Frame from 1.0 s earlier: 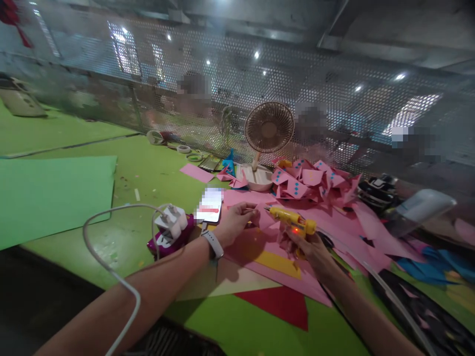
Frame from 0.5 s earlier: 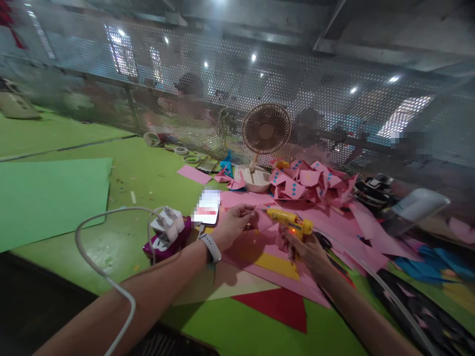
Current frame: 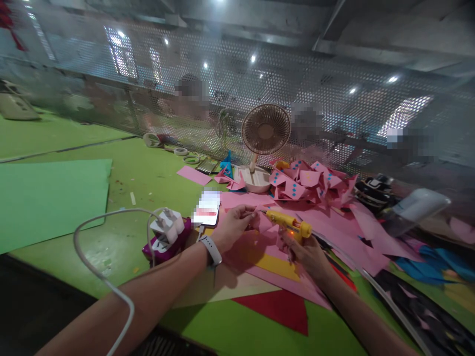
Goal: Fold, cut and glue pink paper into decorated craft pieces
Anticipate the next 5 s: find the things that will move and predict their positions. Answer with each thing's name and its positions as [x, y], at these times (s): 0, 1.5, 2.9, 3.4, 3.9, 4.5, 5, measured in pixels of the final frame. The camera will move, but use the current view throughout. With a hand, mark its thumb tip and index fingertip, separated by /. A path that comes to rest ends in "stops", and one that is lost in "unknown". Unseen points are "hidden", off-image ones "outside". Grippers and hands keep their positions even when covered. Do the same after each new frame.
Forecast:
yellow hot glue gun: [291, 224] [290, 225] [401, 282] [420, 304] [413, 298] stops
folded pink paper piece: [255, 213] [256, 214] [236, 195] [233, 192] [229, 193] stops
left hand: [260, 213]/[259, 213] [262, 215]/[259, 213] [254, 204]/[250, 202] [250, 197]/[246, 197] [247, 197]/[245, 197] stops
right hand: [280, 233]/[283, 239] [280, 234]/[281, 237] [406, 298]/[404, 275] [431, 327]/[434, 306] unknown

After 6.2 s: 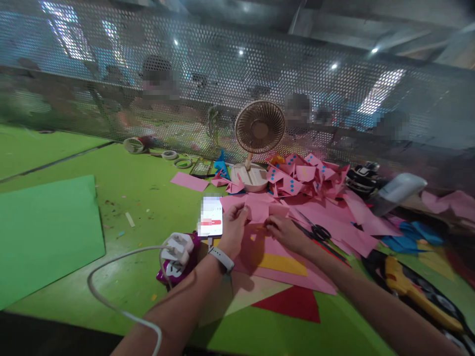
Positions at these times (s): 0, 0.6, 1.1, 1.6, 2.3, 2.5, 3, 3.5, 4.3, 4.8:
folded pink paper piece: [234, 205] [256, 215] [261, 218] [263, 218] [262, 218] [263, 217] [263, 219] [263, 218] [264, 215] [264, 213]
tiny yellow paper cutout: [265, 225] [263, 213] [263, 210] [262, 210] [262, 210] [262, 209] [262, 210] [262, 210] stops
left hand: [252, 208]/[249, 208] [259, 212]/[255, 209] [263, 212]/[261, 213] [264, 214]/[263, 213] [265, 214]/[263, 214] [264, 214]/[262, 214] [265, 213]/[262, 214] [265, 215]/[263, 214] [264, 214]/[258, 212] [266, 215]/[258, 205]
right hand: [269, 225]/[267, 229] [265, 214]/[264, 216] [266, 212]/[263, 211] [267, 214]/[262, 212] [267, 214]/[263, 212] [268, 212]/[265, 209] [266, 214]/[265, 212] [267, 213]/[265, 211] [269, 211]/[268, 213] [268, 214]/[268, 214]

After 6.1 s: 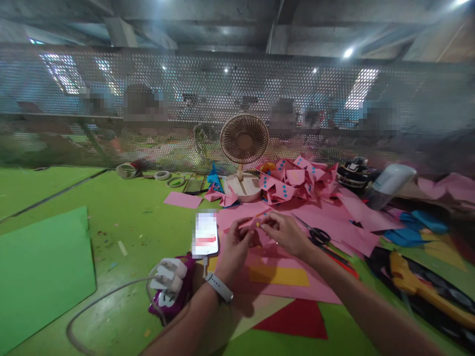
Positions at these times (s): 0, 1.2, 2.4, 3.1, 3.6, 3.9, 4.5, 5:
folded pink paper piece: [256, 225] [257, 223] [257, 217] [253, 215] stops
folded pink paper piece: hidden hidden [244, 234] [245, 236] [246, 234] [243, 231] [240, 227] [235, 217]
tiny yellow paper cutout: [258, 224] hidden [257, 218] [245, 215] [245, 215] [245, 215] [245, 215] hidden
left hand: [259, 229]/[252, 220] [260, 228]/[252, 221] [246, 223]/[250, 226] [249, 224]/[248, 228] [248, 224]/[248, 226] [245, 222]/[245, 224] stops
right hand: [262, 226]/[261, 227] [263, 223]/[262, 223] [264, 221]/[264, 226] [285, 200]/[281, 201] [302, 229]/[298, 230] [307, 244]/[304, 245] [330, 253]/[325, 253] [438, 304]/[416, 276]

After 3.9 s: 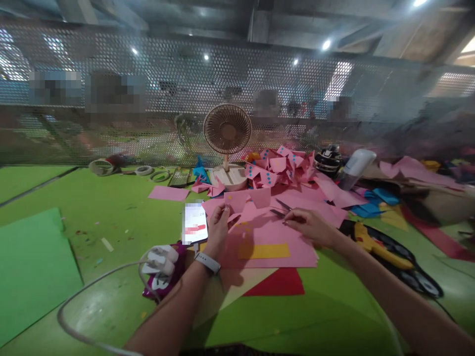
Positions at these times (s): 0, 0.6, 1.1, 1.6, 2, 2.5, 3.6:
yellow hot glue gun: [373, 246] [373, 246] [368, 241] [361, 213] [270, 211] hidden [256, 231]
folded pink paper piece: [229, 217] [226, 213] [221, 204] [221, 207] [226, 215] [232, 215] [234, 215]
left hand: [231, 208]/[231, 210] [229, 206]/[228, 211] [232, 206]/[231, 209] [233, 206]/[232, 209] [231, 209]/[232, 211] [236, 210]/[239, 212] [239, 211]/[241, 213]
right hand: [286, 222]/[284, 224] [305, 228]/[302, 229] [386, 258]/[371, 240] [347, 227]/[356, 235] [269, 230]/[266, 227] unknown

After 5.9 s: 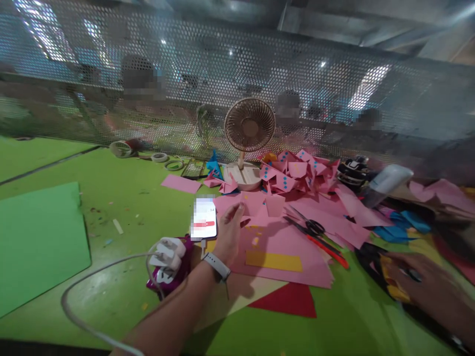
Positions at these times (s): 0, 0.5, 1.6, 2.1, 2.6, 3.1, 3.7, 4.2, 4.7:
folded pink paper piece: [233, 208] [226, 205] [246, 208] [249, 207] [249, 206] [249, 206] [252, 210] [256, 213] [257, 207]
tiny yellow paper cutout: [258, 230] hidden [248, 207] [250, 206] [251, 206] [250, 207] hidden hidden [256, 205]
left hand: [245, 206]/[245, 206] [242, 205]/[243, 205] [246, 208]/[248, 208] [248, 208]/[249, 209] [248, 209]/[249, 209] [250, 210]/[248, 207] [254, 211]/[255, 211] [246, 206]/[253, 209] [241, 204]/[247, 210]
right hand: [386, 265]/[383, 261] [266, 228]/[263, 228] [253, 206]/[253, 209] [255, 206]/[255, 209] [256, 206]/[256, 210] [255, 207]/[255, 205] [258, 203]/[256, 206] [262, 201]/[259, 203] [261, 197]/[260, 199]

